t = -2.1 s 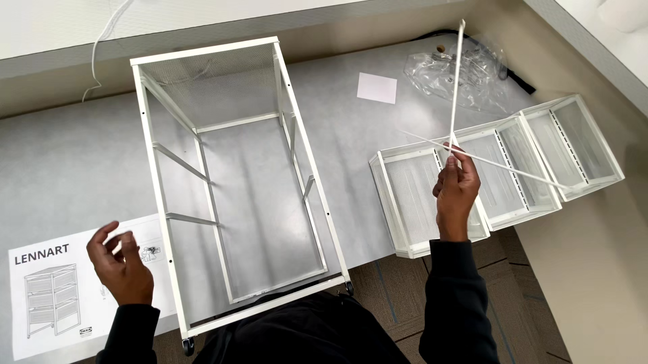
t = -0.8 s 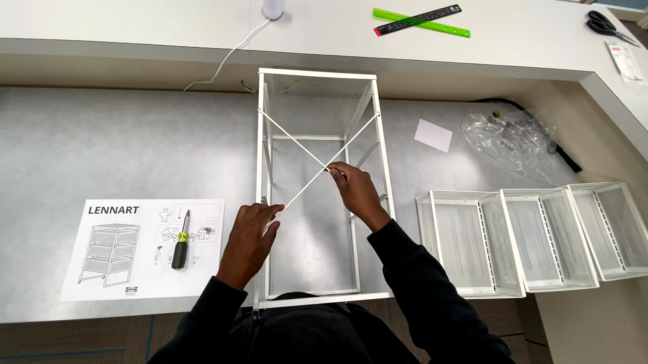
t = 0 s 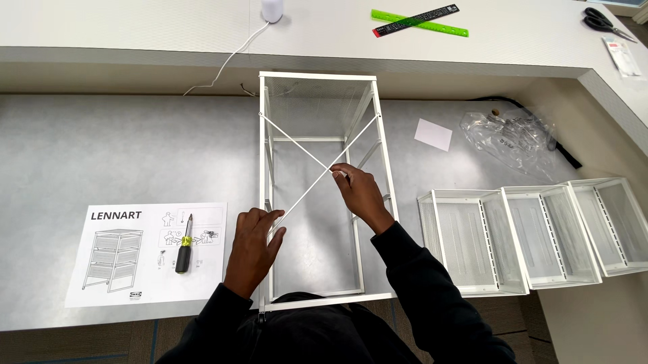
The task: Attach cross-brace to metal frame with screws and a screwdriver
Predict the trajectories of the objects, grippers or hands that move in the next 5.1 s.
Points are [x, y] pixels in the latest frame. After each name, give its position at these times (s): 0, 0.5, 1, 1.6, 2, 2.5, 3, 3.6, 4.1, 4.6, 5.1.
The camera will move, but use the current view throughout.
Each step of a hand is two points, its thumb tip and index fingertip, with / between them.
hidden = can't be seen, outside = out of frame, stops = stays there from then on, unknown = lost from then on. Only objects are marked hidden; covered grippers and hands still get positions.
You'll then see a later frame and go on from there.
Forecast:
black and yellow-green screwdriver: [185, 246] [185, 246] [185, 246] [185, 246] [193, 245] [200, 236] [234, 247] [280, 251] [276, 254] [254, 263] [255, 262]
small silver screw: hidden hidden hidden hidden hidden hidden hidden hidden [201, 234] [234, 230] [239, 230]
left hand: [281, 228]/[283, 215] [261, 248]/[256, 230] [268, 251]/[262, 236] [219, 257]/[218, 249] [196, 262]/[186, 262] [204, 261]/[210, 248] [183, 246]/[181, 242] [182, 250]/[179, 248] [196, 237]/[203, 233] [226, 229]/[233, 226] [233, 228]/[239, 226]
right hand: [338, 173]/[331, 172] [414, 206]/[405, 196] [395, 234]/[395, 218] [391, 231]/[397, 216] [378, 233]/[383, 216] [205, 263]/[211, 231] [231, 265]/[227, 260] [272, 267]/[272, 257] [272, 272]/[280, 258] [256, 282]/[265, 260] [260, 278]/[265, 260]

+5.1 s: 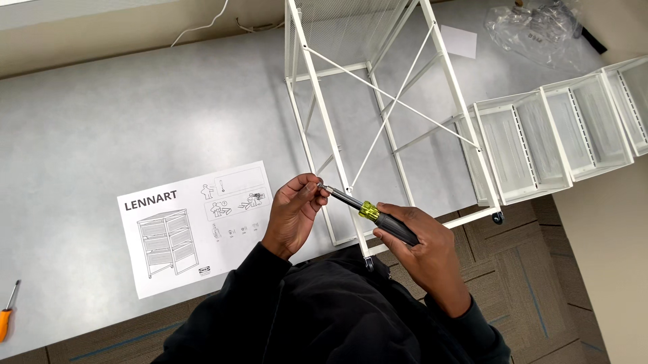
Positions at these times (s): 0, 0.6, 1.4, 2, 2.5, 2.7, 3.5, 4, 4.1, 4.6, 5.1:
black and yellow-green screwdriver: [372, 212] [376, 213] [418, 185] [397, 189] [388, 183] [384, 184] [371, 173] [385, 170] [390, 165] [375, 187] [369, 192]
small silver screw: [320, 185] [321, 186] [353, 178] [350, 182] [347, 181] [346, 181] [351, 188] hidden hidden hidden [357, 190]
left hand: [314, 184]/[318, 180] [317, 185]/[321, 182] [355, 183]/[362, 180] [354, 189]/[355, 186] [349, 187]/[350, 184] [349, 186]/[351, 183] [359, 169]/[375, 156] [377, 184]/[369, 152] [375, 170]/[376, 151] [356, 174]/[374, 150] [260, 200]/[260, 190]
right hand: [376, 227]/[379, 209] [381, 224]/[378, 207] [415, 181]/[433, 165] [385, 186]/[390, 160] [373, 180]/[376, 150] [368, 182]/[369, 147] [371, 168]/[360, 139] [371, 162]/[388, 139] [371, 163]/[380, 135] [376, 176]/[383, 148] [375, 172]/[390, 140]

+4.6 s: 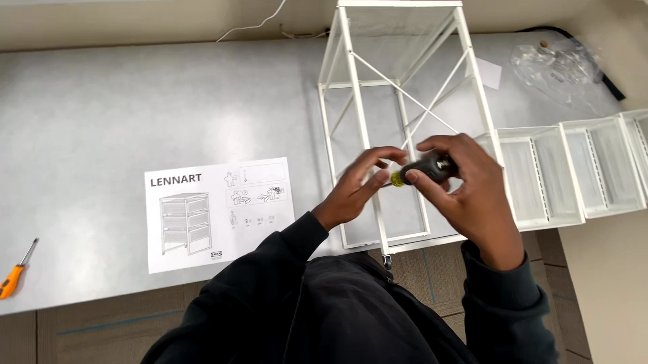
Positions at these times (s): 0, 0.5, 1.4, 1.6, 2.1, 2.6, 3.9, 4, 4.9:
black and yellow-green screwdriver: [415, 173] [414, 178] [447, 176] [468, 184] [567, 173] [590, 157] [586, 152] [586, 153] [579, 151]
small silver screw: hidden hidden hidden hidden [299, 156] hidden [498, 170] stops
left hand: [387, 170]/[405, 151] [276, 196]/[278, 186] [278, 189]/[275, 186] [278, 193]/[275, 187] [300, 152]/[300, 150] [494, 182]/[494, 177] [499, 174]/[499, 172] stops
right hand: [409, 172]/[418, 146] [410, 167]/[426, 139] [472, 168]/[482, 163] [512, 175]/[512, 173] [625, 169]/[610, 173] outside/[627, 144] [582, 154]/[575, 135] [582, 155]/[573, 135] [575, 157]/[563, 137]

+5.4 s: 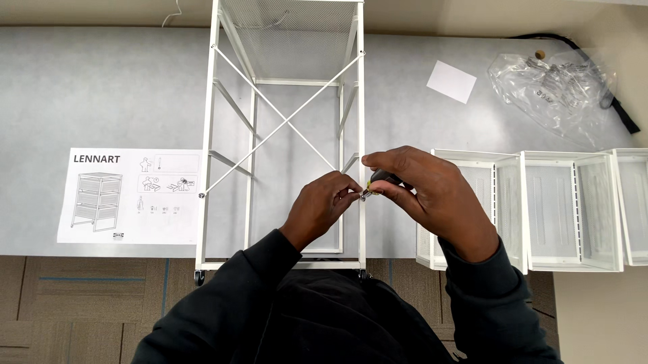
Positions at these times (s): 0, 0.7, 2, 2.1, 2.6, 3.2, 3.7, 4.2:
black and yellow-green screwdriver: [379, 182] [377, 187] [386, 182] [392, 184] [394, 178] [389, 193] [407, 191] [400, 197]
left hand: [357, 195]/[358, 192] [354, 192]/[355, 189] [375, 203]/[386, 170] [382, 199]/[390, 176] [390, 186]/[406, 162] [161, 159]/[165, 153] [189, 198]/[188, 185] [190, 192]/[200, 188]
right hand: [369, 185]/[358, 159] [367, 193]/[359, 171] [373, 186]/[377, 164] [366, 186]/[386, 167] [378, 181]/[381, 147] [394, 195]/[406, 162] [417, 175]/[442, 165] [404, 177]/[429, 182]

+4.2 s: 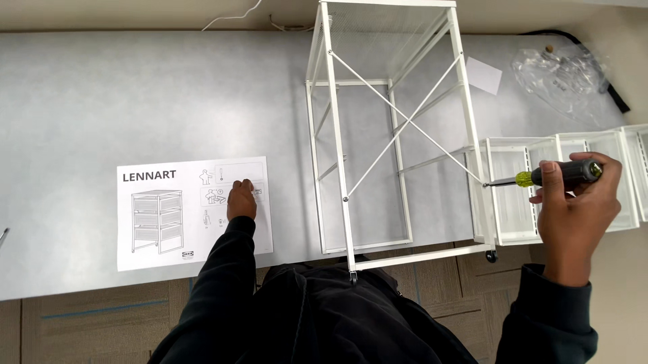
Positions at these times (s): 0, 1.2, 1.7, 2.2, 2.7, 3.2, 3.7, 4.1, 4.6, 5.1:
white X-shaped cross-brace: [409, 119] [400, 123] [391, 120] [407, 126] [392, 128] [421, 138] stops
white metal drawer frame: [395, 135] [385, 141] [378, 134] [391, 137] [383, 135] [407, 143] stops
black and yellow-green screwdriver: [542, 177] [470, 261] [513, 201] [538, 147] [526, 111] [437, 186] [406, 204] [395, 207] [403, 209] [402, 198]
small silver screw: [345, 199] [345, 209] [393, 225] [454, 220] [465, 204] [474, 207] [488, 212] stops
small silver screw: [485, 185] [483, 179] [488, 129] [493, 94] [463, 74] [481, 78] stops
left hand: [242, 197]/[250, 192] [324, 145]/[337, 142] [343, 189]/[355, 179] [392, 216]/[405, 200] [422, 242]/[428, 246] [330, 203]/[330, 191] [328, 198]/[327, 186] [330, 200]/[327, 189] [340, 205]/[345, 197] [336, 198]/[340, 188]
right hand: [549, 159]/[575, 161] [447, 249]/[458, 255] [489, 194]/[501, 199] [519, 149]/[529, 152] [510, 116]/[520, 116] [441, 203]/[438, 176] [414, 215]/[407, 201] [412, 210]/[398, 196] [420, 214]/[420, 192] [420, 202]/[421, 182]

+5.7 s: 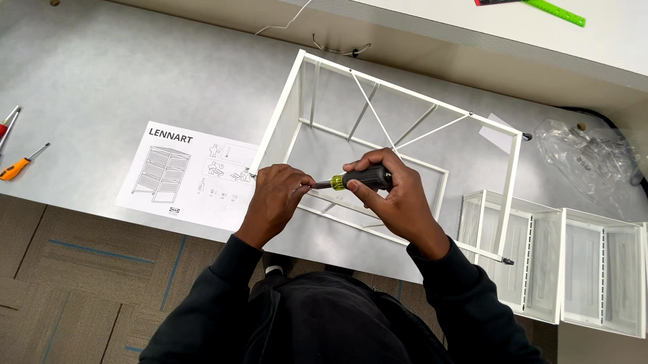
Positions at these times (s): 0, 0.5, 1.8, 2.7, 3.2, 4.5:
black and yellow-green screwdriver: [348, 181] [331, 176] [321, 165] [323, 165] [325, 164] [376, 209]
left hand: [309, 187]/[313, 184] [308, 192]/[310, 188] [307, 173]/[310, 154] [310, 162]/[320, 156] [319, 158]/[330, 142] [254, 180]/[257, 174]
right hand: [349, 183]/[359, 170] [321, 180]/[321, 161] [307, 162]/[311, 143] [309, 167]/[310, 142] [310, 168]/[314, 143] [405, 218]/[418, 218]

